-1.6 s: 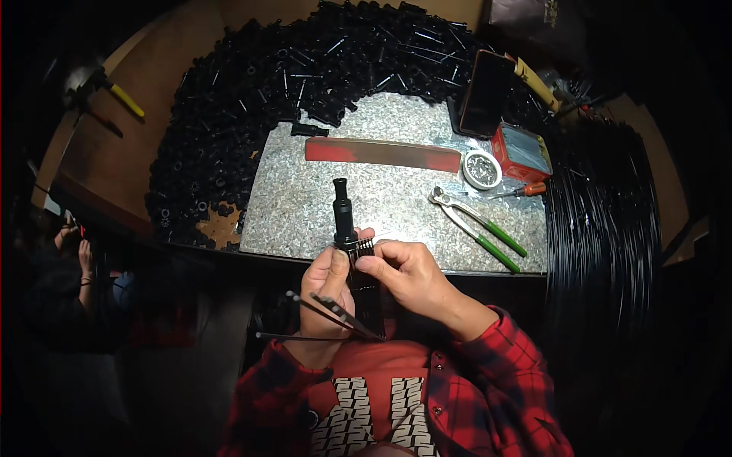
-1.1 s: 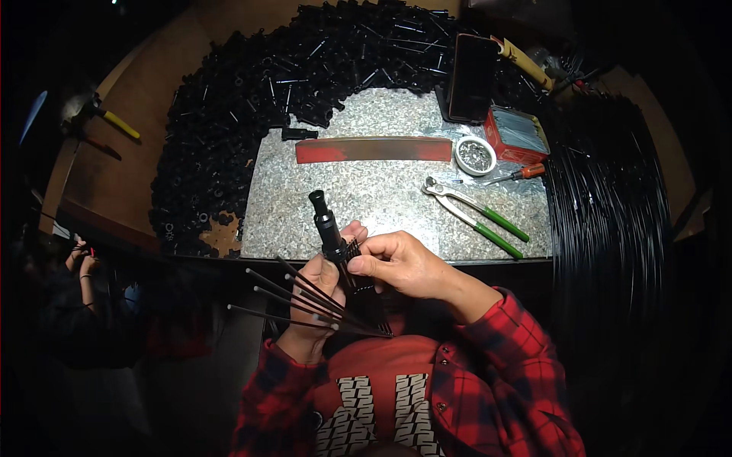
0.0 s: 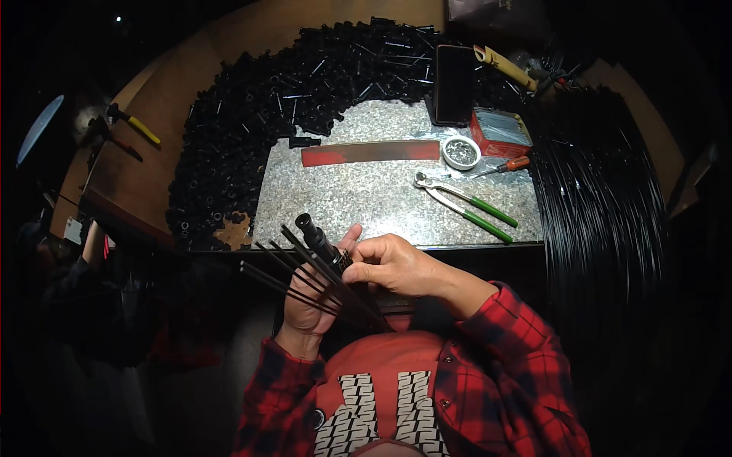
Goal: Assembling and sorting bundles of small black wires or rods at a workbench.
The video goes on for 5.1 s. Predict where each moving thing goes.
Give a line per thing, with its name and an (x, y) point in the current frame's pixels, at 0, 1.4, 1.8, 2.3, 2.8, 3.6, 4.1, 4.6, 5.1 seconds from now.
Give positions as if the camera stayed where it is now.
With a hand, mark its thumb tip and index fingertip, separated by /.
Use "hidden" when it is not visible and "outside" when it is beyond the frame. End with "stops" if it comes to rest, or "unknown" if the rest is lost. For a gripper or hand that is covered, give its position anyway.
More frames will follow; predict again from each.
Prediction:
left hand: (323, 264)/(337, 245) (275, 256)/(273, 247) (276, 258)/(274, 255) (272, 266)/(265, 261) (256, 265)/(260, 259) (287, 254)/(288, 256) (293, 259)/(284, 248) (293, 260)/(288, 247) (287, 261)/(286, 253)
right hand: (342, 275)/(368, 283) (291, 271)/(312, 267) (290, 271)/(316, 268) (287, 272)/(305, 269) (277, 282)/(292, 277) (304, 266)/(316, 266) (304, 265)/(324, 266) (304, 266)/(321, 267) (302, 261)/(317, 267)

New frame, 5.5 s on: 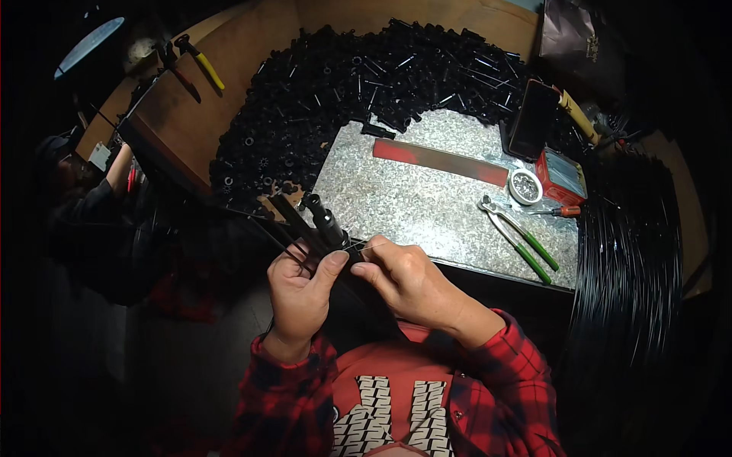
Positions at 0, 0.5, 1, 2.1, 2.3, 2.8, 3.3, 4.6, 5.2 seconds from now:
green-handled pincers: (516, 235) (516, 235) (516, 235) (516, 235) (516, 235) (516, 235) (519, 229) (475, 237) (444, 321)
left hand: (342, 250)/(339, 243) (332, 257)/(332, 231) (333, 262)/(339, 236) (330, 246)/(320, 231) (330, 247)/(319, 235) (333, 248)/(322, 234) (367, 249)/(355, 242) (404, 304)/(388, 227) (400, 320)/(406, 272)
right hand: (358, 264)/(372, 267) (355, 267)/(370, 271) (352, 269)/(372, 278) (337, 260)/(348, 255) (336, 261)/(351, 256) (337, 260)/(353, 255) (483, 229)/(496, 221) (489, 243)/(505, 225) (458, 354)/(455, 338)

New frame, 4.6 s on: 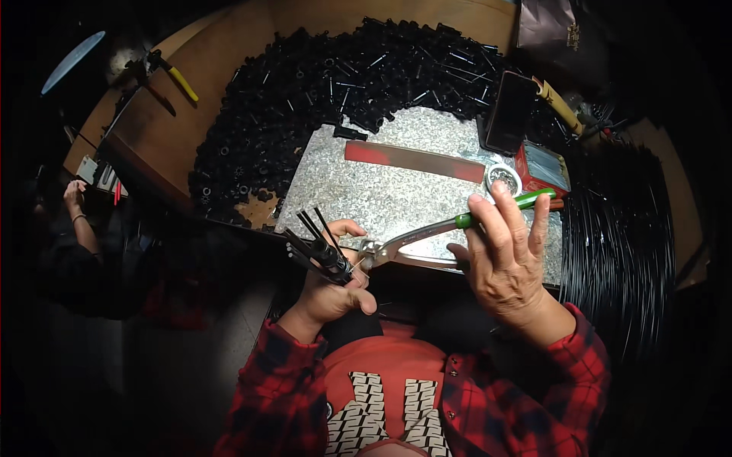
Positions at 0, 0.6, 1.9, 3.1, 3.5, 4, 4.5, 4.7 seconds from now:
green-handled pincers: (444, 240) (418, 323) (408, 280) (433, 289) (438, 289) (428, 286) stops
left hand: (371, 311)/(356, 232) (370, 326)/(377, 277) (372, 297)/(369, 263) (369, 317)/(367, 249) (399, 315)/(367, 268) (331, 298)/(351, 263) (340, 302)/(354, 267) (339, 304)/(353, 268)
right hand: (459, 245)/(473, 226) (432, 358)/(430, 342) (430, 310)/(430, 271) (469, 303)/(473, 278) (468, 295)/(484, 281) (463, 294)/(472, 280) (465, 291)/(478, 276) (461, 297)/(474, 282)

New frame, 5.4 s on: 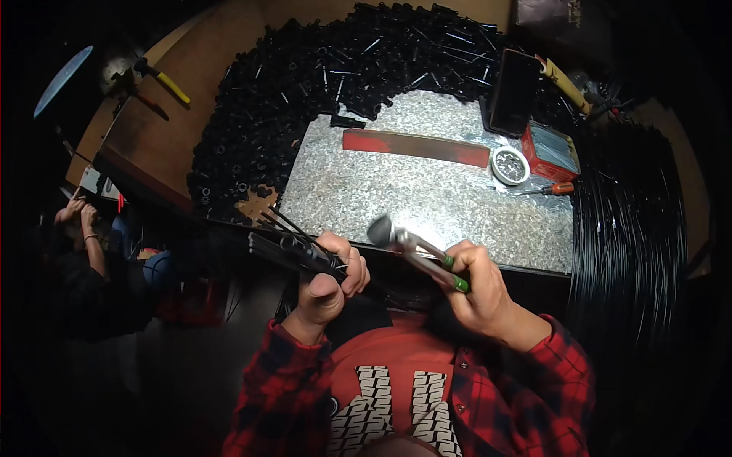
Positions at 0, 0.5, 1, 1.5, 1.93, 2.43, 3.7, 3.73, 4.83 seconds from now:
green-handled pincers: (432, 260) (381, 271) (386, 279) (380, 270) (434, 264) (440, 261) (437, 264) (437, 264) (441, 300)
left hand: (312, 289)/(342, 262) (387, 295)/(378, 273) (405, 293)/(383, 282) (401, 289)/(400, 274) (370, 272)/(350, 278) (383, 293)/(347, 276) (387, 286)/(354, 270) (387, 287)/(354, 269) (376, 330)/(383, 280)
right hand: (440, 279)/(453, 267) (386, 292)/(408, 255) (394, 288)/(406, 260) (386, 294)/(402, 264) (465, 278)/(485, 277) (469, 248)/(482, 240) (467, 244)/(483, 264) (466, 244)/(484, 264) (470, 331)/(478, 293)

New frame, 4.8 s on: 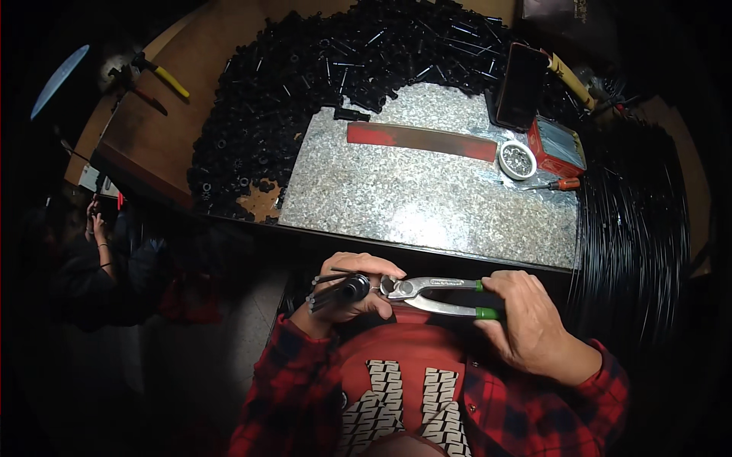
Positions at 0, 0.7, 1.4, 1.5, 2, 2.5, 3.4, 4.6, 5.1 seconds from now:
green-handled pincers: (451, 297) (444, 326) (455, 286) (455, 281) (440, 284) (440, 270) (483, 142) (460, 214) (445, 219)
left hand: (385, 328)/(392, 276) (377, 331)/(399, 278) (403, 315)/(407, 268) (403, 316)/(407, 266) (398, 312)/(399, 255) (363, 293)/(383, 240) (387, 315)/(379, 252) (410, 324)/(398, 247) (409, 318)/(396, 248)
right hand: (479, 328)/(489, 290) (471, 336)/(469, 350) (491, 305)/(477, 268) (495, 296)/(476, 258) (468, 309)/(449, 284) (460, 282)/(465, 270) (506, 158)/(511, 158) (406, 256)/(406, 256) (403, 256)/(401, 255)

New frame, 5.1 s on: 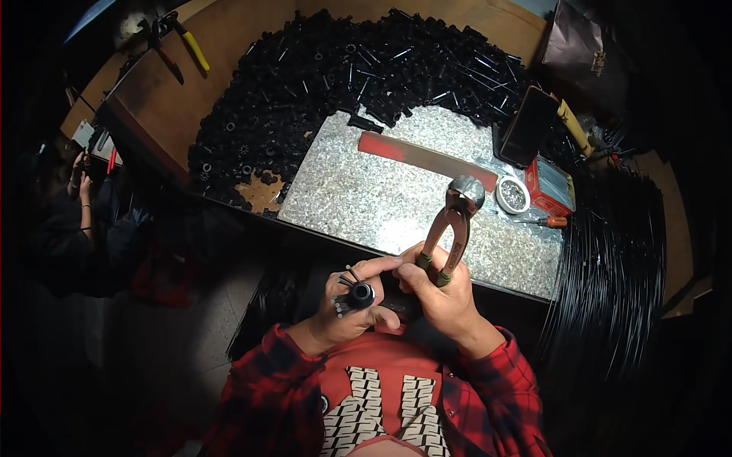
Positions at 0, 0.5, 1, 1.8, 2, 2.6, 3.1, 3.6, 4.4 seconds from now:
green-handled pincers: (447, 239) (437, 249) (420, 256) (386, 244) (388, 285) (404, 298) (409, 298) (406, 302) (406, 284)
left hand: (402, 329)/(397, 260) (390, 322)/(386, 264) (387, 323)/(379, 241) (338, 324)/(361, 244) (315, 311)/(344, 244) (350, 323)/(370, 273) (372, 327)/(379, 278) (357, 323)/(374, 273) (325, 287)/(353, 244)
right hand: (404, 268)/(401, 267) (388, 282)/(386, 279) (378, 289)/(377, 283) (374, 307)/(377, 279) (423, 315)/(401, 268) (443, 306)/(414, 269) (454, 302)/(423, 269) (443, 313)/(416, 275) (426, 317)/(419, 264)

